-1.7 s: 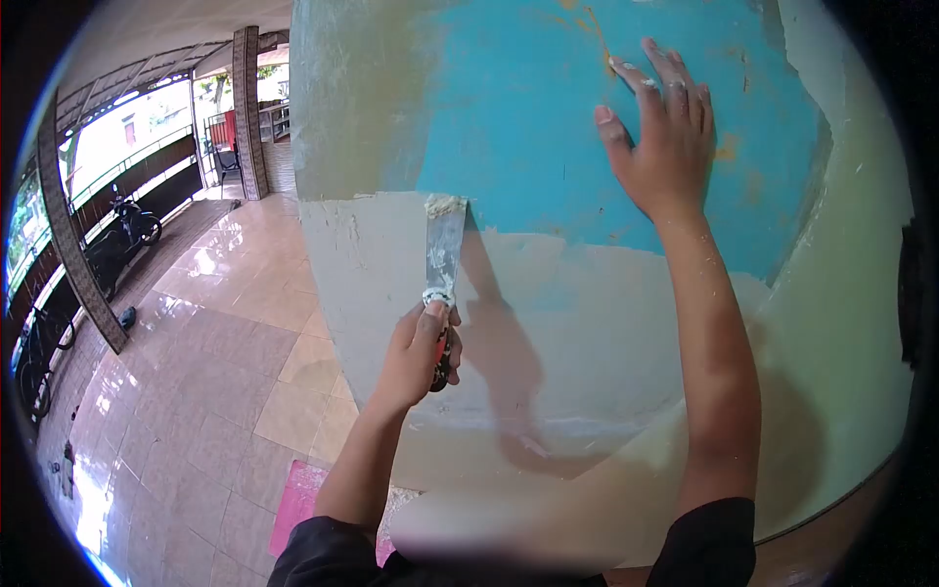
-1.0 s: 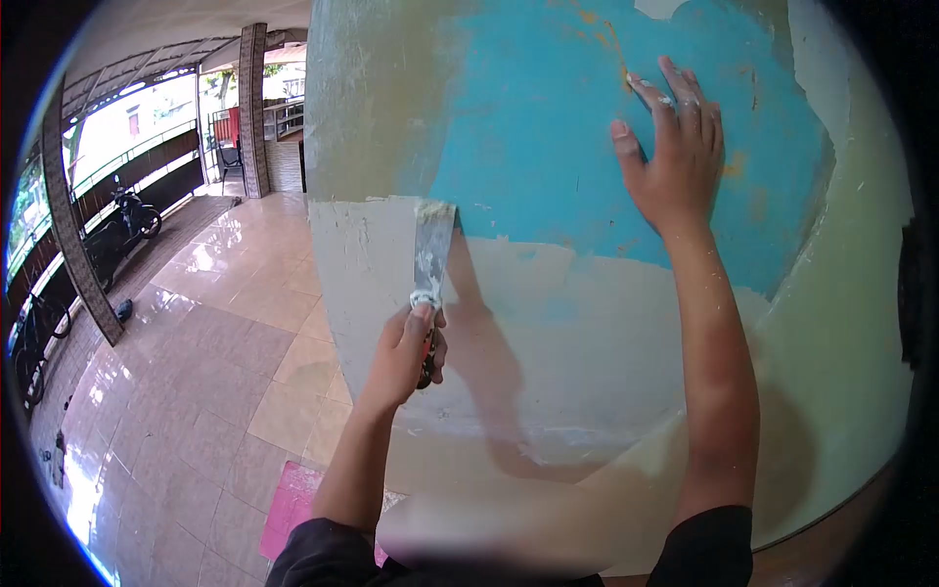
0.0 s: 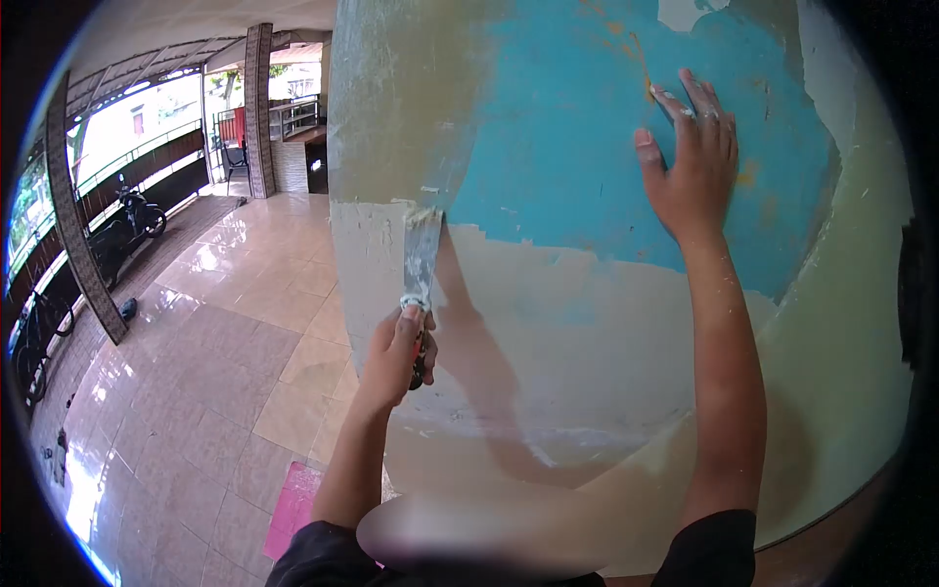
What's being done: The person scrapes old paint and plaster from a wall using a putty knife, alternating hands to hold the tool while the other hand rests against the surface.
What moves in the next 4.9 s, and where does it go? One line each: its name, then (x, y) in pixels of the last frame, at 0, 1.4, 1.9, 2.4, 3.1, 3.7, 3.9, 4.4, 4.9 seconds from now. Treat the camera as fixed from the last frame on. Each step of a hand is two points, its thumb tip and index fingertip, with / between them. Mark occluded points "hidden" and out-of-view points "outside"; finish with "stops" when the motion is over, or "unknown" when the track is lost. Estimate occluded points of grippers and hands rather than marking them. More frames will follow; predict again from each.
putty knife with black and orange handle: (417, 298) (381, 293) (365, 300) (350, 272) (314, 281) (331, 282) (337, 293) (313, 290) (306, 297)
left hand: (412, 301)/(429, 327) (374, 297)/(396, 323) (359, 301)/(382, 324) (341, 274)/(364, 302) (313, 296)/(316, 277) (334, 306)/(322, 275) (342, 320)/(331, 283) (307, 298)/(321, 291) (294, 305)/(322, 291)

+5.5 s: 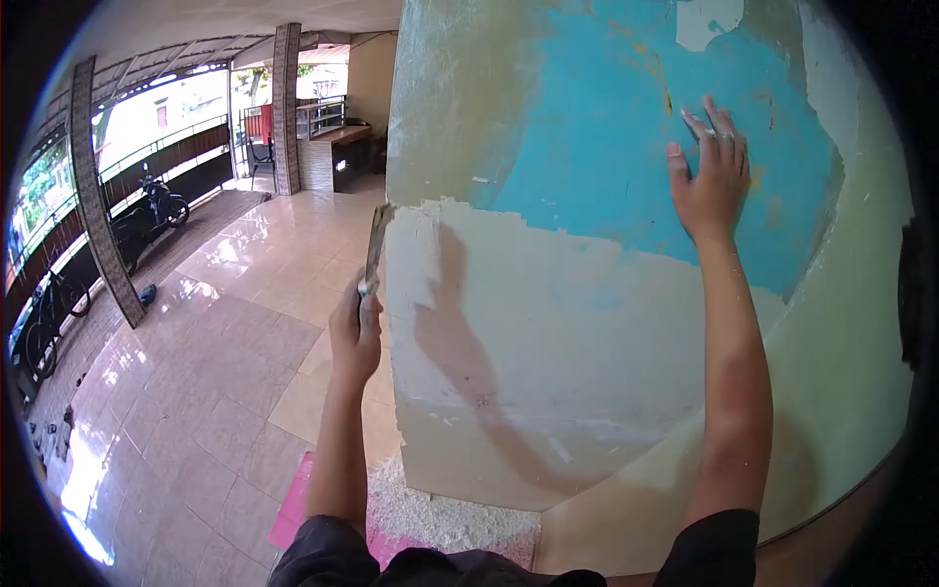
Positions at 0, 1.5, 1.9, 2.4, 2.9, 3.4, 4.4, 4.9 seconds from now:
putty knife with black and orange handle: (370, 279) (497, 203) (468, 115) (475, 139) (419, 181) (430, 206) (476, 214) (523, 224)
left hand: (366, 294)/(369, 270) (466, 232)/(492, 192) (439, 149)/(463, 101) (430, 169)/(466, 129) (402, 219)/(410, 176) (408, 245)/(429, 206) (433, 231)/(475, 213) (471, 237)/(525, 223)

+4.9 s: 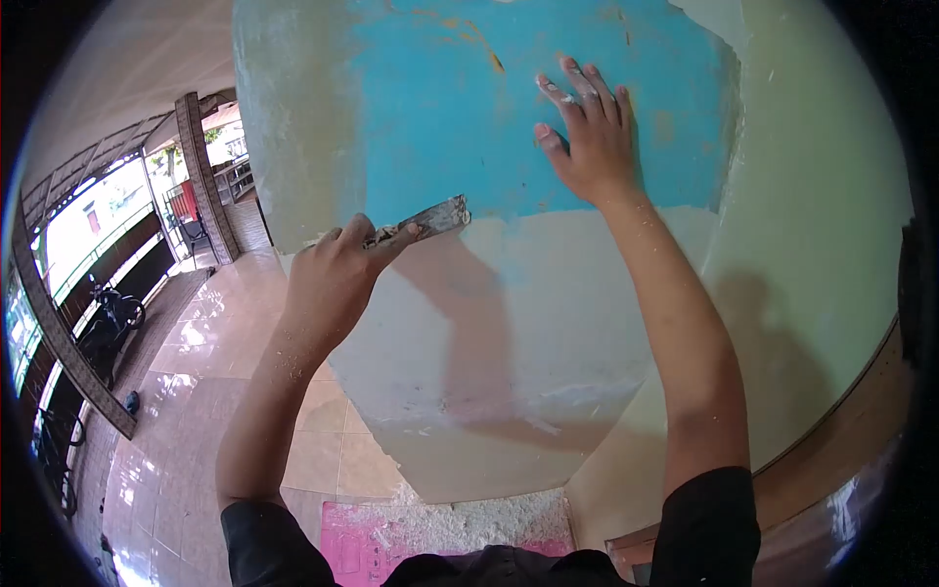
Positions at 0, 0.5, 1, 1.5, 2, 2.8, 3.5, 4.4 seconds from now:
putty knife with black and orange handle: (406, 232) (442, 223) (488, 211) (536, 210) (555, 297) (624, 273) (630, 195) (537, 79)
left hand: (365, 259)/(407, 230) (397, 245)/(443, 220) (436, 234)/(487, 212) (490, 229)/(535, 209) (555, 318)/(549, 286) (478, 142)/(481, 93) unknown
right hand: (542, 126)/(544, 80) (623, 146)/(629, 102) (626, 162)/(630, 122) (659, 180)/(657, 149) (549, 359)/(567, 309) (626, 316)/(635, 285) (630, 252)/(650, 199) (550, 139)/(556, 93)

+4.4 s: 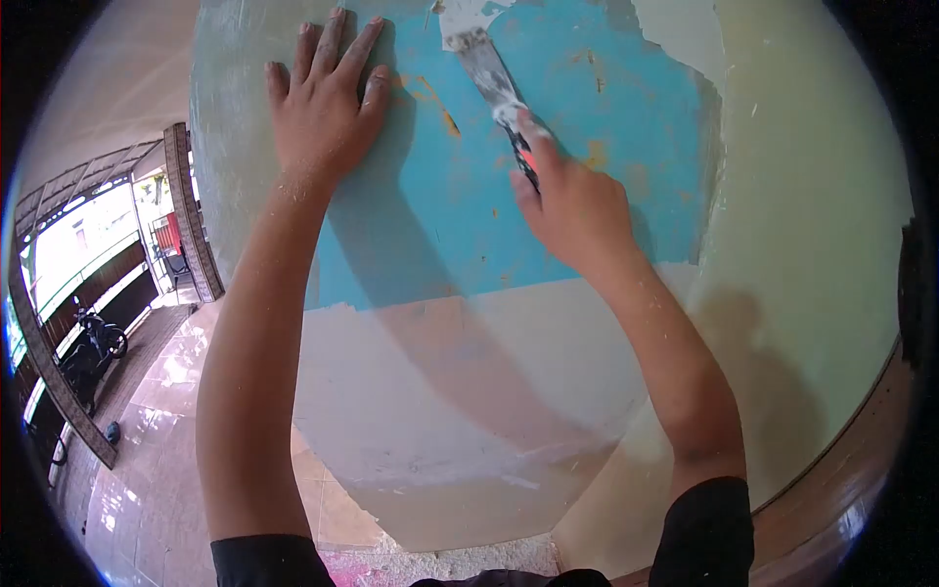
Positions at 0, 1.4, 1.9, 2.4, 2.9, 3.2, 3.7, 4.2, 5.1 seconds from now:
putty knife with black and orange handle: (508, 112) (588, 75) (575, 90) (587, 81) (598, 97) (572, 105) (581, 93) (556, 87) (626, 188)
right hand: (523, 180)/(529, 127) (616, 117)/(610, 62) (605, 142)/(592, 91) (612, 133)/(608, 87) (623, 146)/(618, 95) (602, 159)/(600, 118) (599, 140)/(605, 95) (588, 135)/(592, 97) (625, 233)/(636, 206)

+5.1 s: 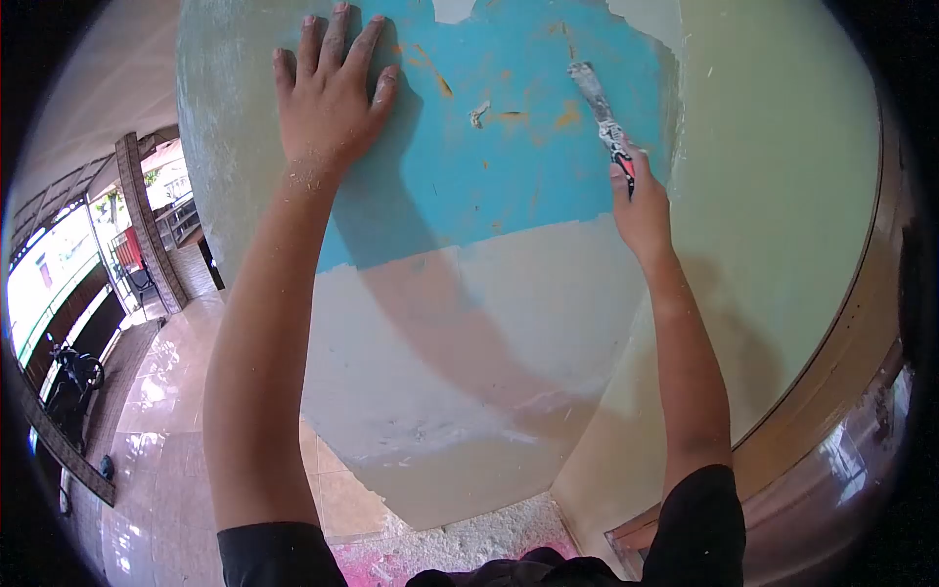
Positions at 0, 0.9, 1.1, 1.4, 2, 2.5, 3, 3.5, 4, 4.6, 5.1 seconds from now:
putty knife with black and orange handle: (609, 132) (572, 187) (583, 151) (545, 202) (594, 166) (588, 155) (578, 169) (607, 154) (643, 130) (635, 72) (632, 69)
right hand: (611, 171)/(618, 148) (582, 233)/(596, 199) (592, 201)/(608, 164) (552, 258)/(547, 214) (599, 199)/(584, 192) (602, 185)/(589, 181) (602, 194)/(591, 184) (616, 185)/(605, 179) (650, 163)/(641, 150) (627, 111)/(638, 82) (626, 110)/(635, 82)

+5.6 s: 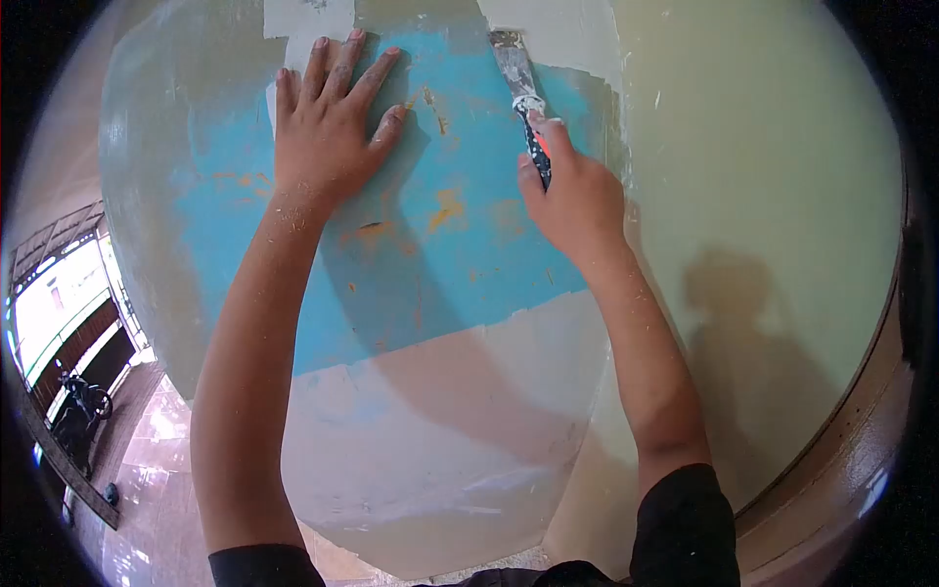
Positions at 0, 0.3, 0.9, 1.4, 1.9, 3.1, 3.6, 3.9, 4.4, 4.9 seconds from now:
putty knife with black and orange handle: (528, 106) (526, 97) (526, 94) (526, 88) (524, 76) (523, 59) (521, 57) (526, 85) (499, 169) (320, 222)
right hand: (525, 164)/(537, 125) (524, 154)/(537, 117) (528, 146)/(542, 111) (529, 138)/(544, 105) (529, 126)/(543, 95) (530, 108)/(545, 79) (527, 107)/(539, 77) (527, 141)/(542, 106) (492, 235)/(514, 190) (384, 321)/(358, 243)

